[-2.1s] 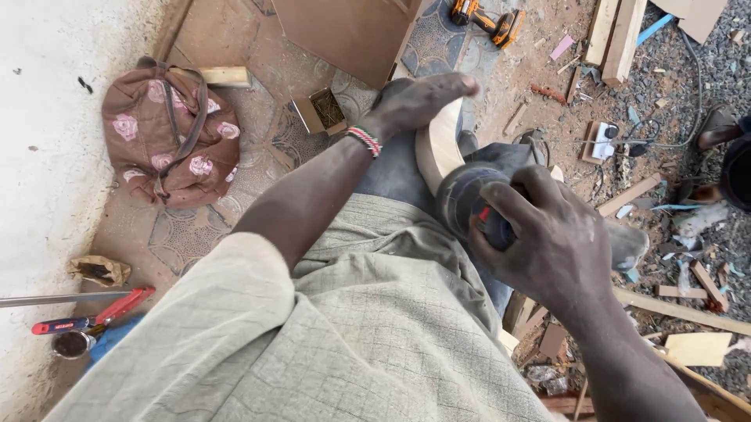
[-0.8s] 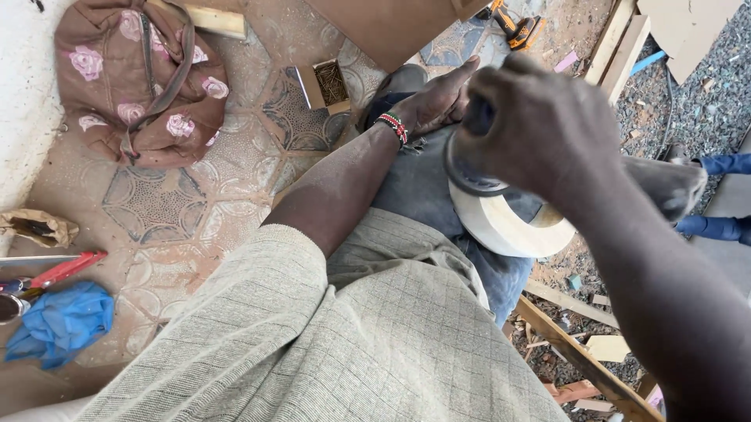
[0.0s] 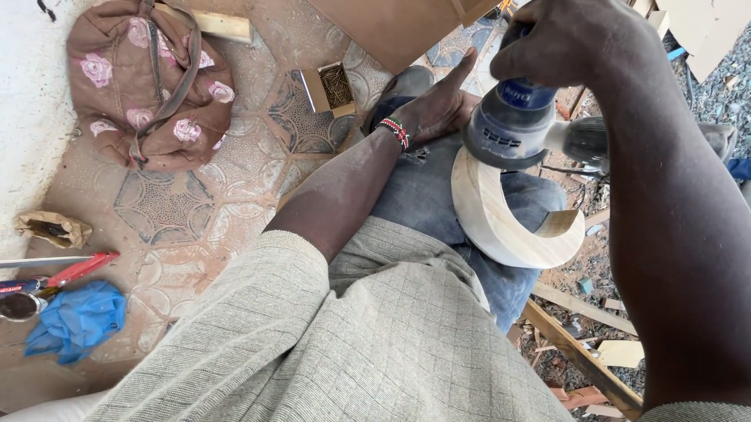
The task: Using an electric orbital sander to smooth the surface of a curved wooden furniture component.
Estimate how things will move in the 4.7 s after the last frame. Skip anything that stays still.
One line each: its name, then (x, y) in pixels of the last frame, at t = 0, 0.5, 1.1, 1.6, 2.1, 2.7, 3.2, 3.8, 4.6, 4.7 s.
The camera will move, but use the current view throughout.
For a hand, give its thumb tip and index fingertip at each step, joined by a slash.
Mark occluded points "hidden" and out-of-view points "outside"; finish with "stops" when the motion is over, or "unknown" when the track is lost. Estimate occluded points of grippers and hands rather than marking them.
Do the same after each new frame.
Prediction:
blue and grey electric orbital sander: (514, 115) (484, 198) (562, 236) (528, 204) (518, 126) (518, 108) (511, 188) (556, 219) (528, 193) (527, 192)
curved crescent-shaped wooden piece: (495, 229) (472, 138) (485, 185) (467, 151) (486, 209) (486, 209) (463, 138) (471, 191) (445, 150) (445, 150)
left hand: (471, 50)/(465, 114) (483, 54)/(501, 86) (495, 84)/(496, 106) (498, 72)/(493, 105) (479, 97)/(488, 95) (465, 107)/(485, 79) (502, 79)/(492, 104) (483, 101)/(493, 104) (503, 78)/(508, 97) (506, 77)/(508, 97)
right hand: (502, 69)/(519, 34) (474, 196)/(488, 174) (585, 254)/(608, 233) (542, 212)/(561, 177) (542, 103)/(562, 85) (542, 81)/(555, 67) (519, 191)/(530, 159) (567, 226)/(578, 205) (548, 178)/(548, 174) (548, 179)/(547, 173)

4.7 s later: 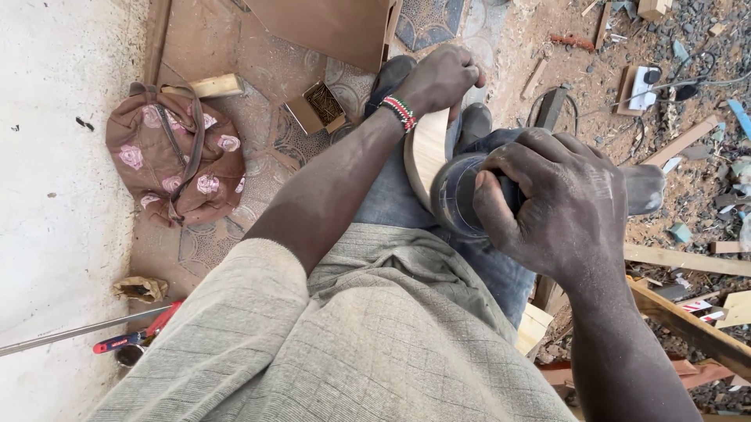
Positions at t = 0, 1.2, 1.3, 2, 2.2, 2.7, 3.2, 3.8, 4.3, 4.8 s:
blue and grey electric orbital sander: (472, 195) (448, 141) (454, 139) (658, 172) (587, 178) (572, 161) (573, 163) (563, 163) (503, 193) (504, 180)
curved crescent-shaped wooden piece: (427, 158) (469, 209) (473, 207) (473, 197) (488, 196) (489, 203) (485, 207) (483, 217) (470, 213) (503, 221)
left hand: (468, 73)/(478, 91) (418, 124)/(442, 104) (408, 101)/(429, 87) (433, 110)/(454, 82) (466, 142)/(465, 132) (458, 155)/(444, 164) (457, 153)/(442, 161) (452, 158)/(438, 168) (469, 154)/(467, 129) (500, 223)/(542, 135)
right hand: (487, 178)/(491, 171) (445, 115)/(484, 87) (467, 158)/(482, 61) (678, 164)/(725, 121) (598, 159)/(635, 126) (584, 128)/(618, 115) (581, 133)/(616, 117) (582, 128)/(602, 121) (511, 167)/(533, 130) (506, 165)/(527, 154)

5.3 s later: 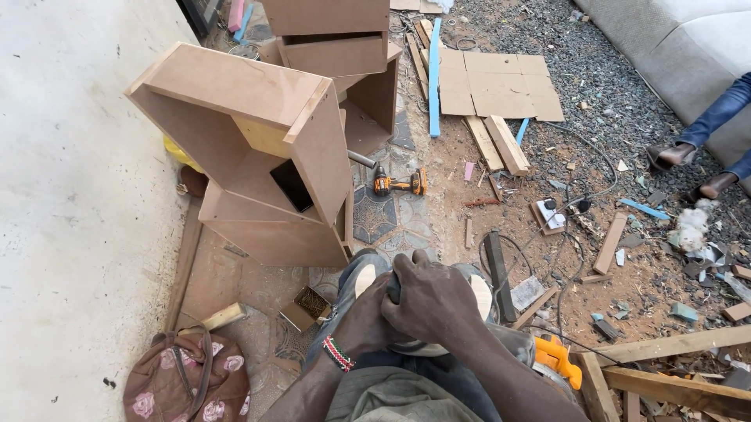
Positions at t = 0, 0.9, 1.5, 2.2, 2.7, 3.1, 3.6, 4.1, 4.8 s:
blue and grey electric orbital sander: (406, 305) (479, 297) (476, 280) (445, 295) (421, 285) (473, 262) (464, 296) (410, 320) (448, 315)
left hand: (415, 335)/(413, 286) (500, 320)/(487, 284) (496, 289)/(483, 269) (464, 307)/(447, 276) (430, 303)/(425, 276) (412, 278)/(408, 255) (489, 338)/(470, 271) (451, 356)/(438, 297) (479, 329)/(454, 289)
right hand: (388, 295)/(407, 276) (468, 287)/(481, 273) (465, 262)/(475, 251) (433, 277)/(441, 263) (406, 285)/(416, 259) (478, 247)/(483, 228) (453, 291)/(468, 278) (407, 320)/(415, 288) (443, 312)/(449, 280)

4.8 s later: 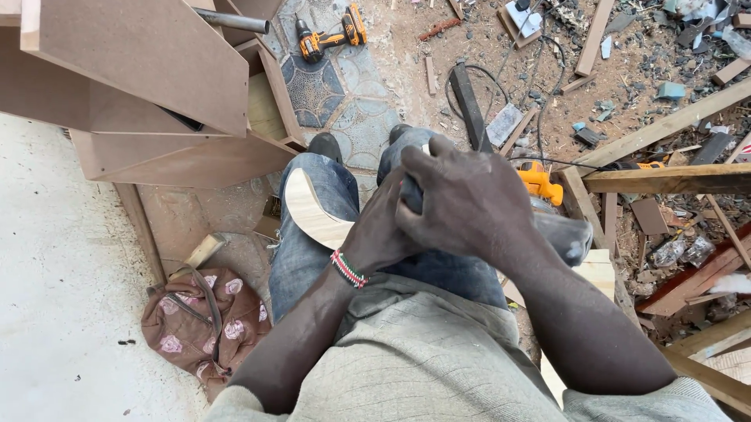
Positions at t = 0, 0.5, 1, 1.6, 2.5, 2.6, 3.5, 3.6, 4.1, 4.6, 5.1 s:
blue and grey electric orbital sander: (415, 205) (445, 156) (431, 138) (425, 154) (386, 200) (386, 205) (317, 187) (314, 177) (309, 161) (307, 166) (308, 175)
left hand: (452, 217)/(422, 171) (468, 190)/(455, 139) (462, 161)/(442, 113) (456, 179)/(437, 129) (418, 240)/(393, 177) (419, 247)/(389, 175) (361, 219)/(320, 156) (355, 208)/(318, 152) (345, 185)/(313, 136) (342, 190)/(310, 136) (346, 199)/(318, 158)
right hand: (408, 204)/(413, 160) (425, 135)/(451, 122) (406, 118)/(429, 89) (402, 137)/(424, 110) (368, 188)/(382, 160) (367, 198)/(379, 162) (289, 175)/(305, 145) (291, 165)/(299, 132) (286, 146)/(294, 114) (283, 155)/(291, 119) (283, 161)/(293, 128)

